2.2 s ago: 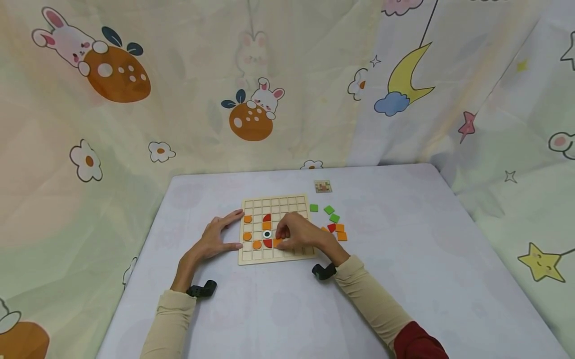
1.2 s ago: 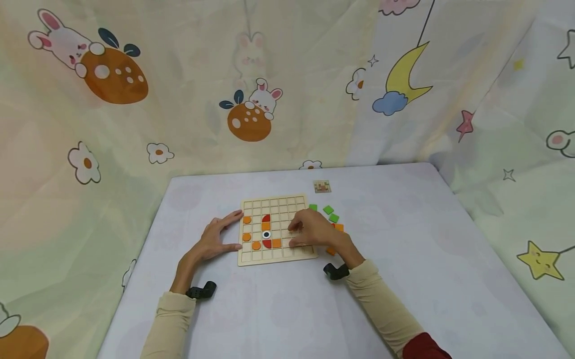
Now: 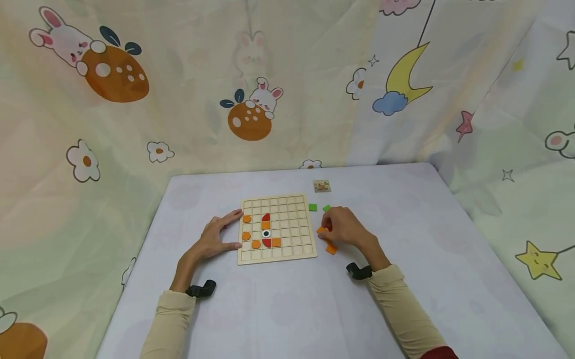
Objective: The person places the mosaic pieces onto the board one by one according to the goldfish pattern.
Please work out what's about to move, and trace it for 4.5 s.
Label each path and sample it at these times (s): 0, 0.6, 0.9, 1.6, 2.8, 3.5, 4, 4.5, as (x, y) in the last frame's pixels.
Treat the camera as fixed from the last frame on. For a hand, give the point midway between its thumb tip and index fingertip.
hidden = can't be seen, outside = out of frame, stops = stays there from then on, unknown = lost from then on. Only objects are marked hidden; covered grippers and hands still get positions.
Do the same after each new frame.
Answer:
orange square tile: (322, 230) (315, 228) (307, 228) (291, 232) (276, 233) stops
right hand: (323, 233) (317, 229) (307, 229) (291, 233) (278, 233) (284, 231) (317, 229) (334, 239)

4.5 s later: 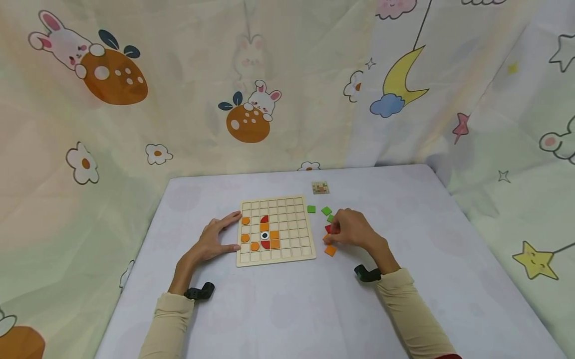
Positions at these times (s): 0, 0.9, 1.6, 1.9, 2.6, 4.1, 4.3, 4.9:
orange square tile: (328, 239) (319, 235) (314, 228) (306, 226) (288, 224) (276, 225) stops
right hand: (332, 241) (321, 237) (317, 229) (309, 228) (290, 226) (277, 227) stops

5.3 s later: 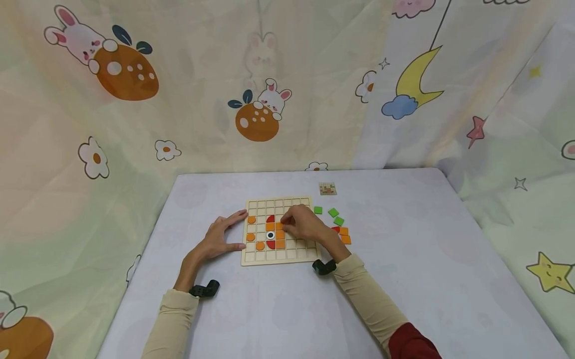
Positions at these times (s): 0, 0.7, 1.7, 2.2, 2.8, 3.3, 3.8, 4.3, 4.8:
orange square tile: (347, 239) (347, 239) (347, 239) (347, 239) (346, 241) (345, 238) (339, 236) (325, 234) (314, 238)
right hand: (283, 226) (303, 221) (337, 228) (352, 241) (351, 244) (349, 241) (342, 240) (331, 239) (318, 241)

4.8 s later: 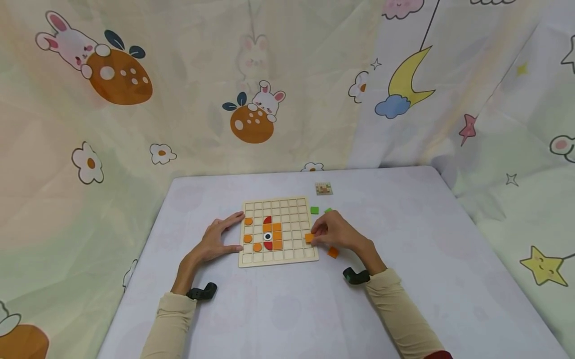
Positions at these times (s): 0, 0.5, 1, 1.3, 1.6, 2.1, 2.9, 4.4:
orange square tile: (310, 238) (296, 241) (291, 242) stops
right hand: (314, 241) (300, 244) (294, 245) (293, 247) (292, 247) (291, 247) (302, 242) (335, 251)

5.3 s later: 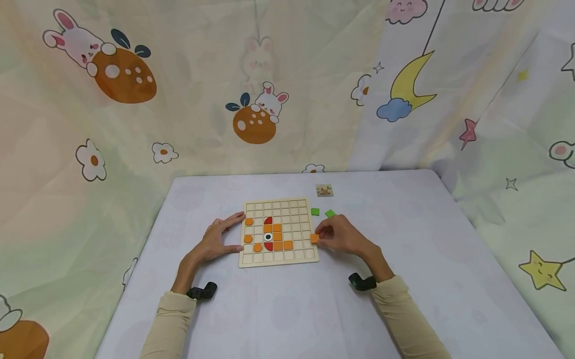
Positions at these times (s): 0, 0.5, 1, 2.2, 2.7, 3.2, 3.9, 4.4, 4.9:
orange square tile: (315, 238) (310, 236) (305, 235) (292, 234) (289, 235) stops
right hand: (319, 241) (313, 240) (307, 237) (295, 236) (293, 237) (291, 237) (305, 228) (333, 231) (345, 235)

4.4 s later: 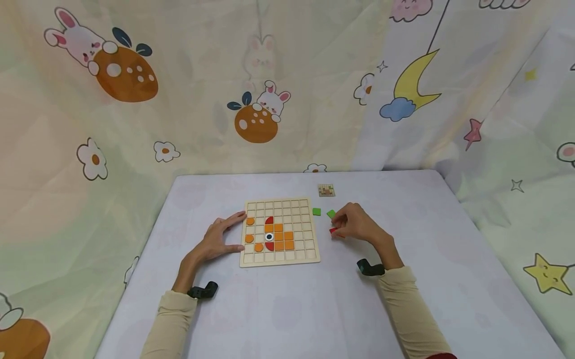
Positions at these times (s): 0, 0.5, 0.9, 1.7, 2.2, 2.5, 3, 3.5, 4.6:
orange square tile: (343, 232) (343, 232) (342, 233) (341, 232) (332, 230) (327, 228) (315, 227) (300, 227) (291, 226)
right hand: (335, 232) (346, 236) (347, 237) (346, 234) (337, 232) (332, 231) (318, 229) (304, 229) (294, 228)

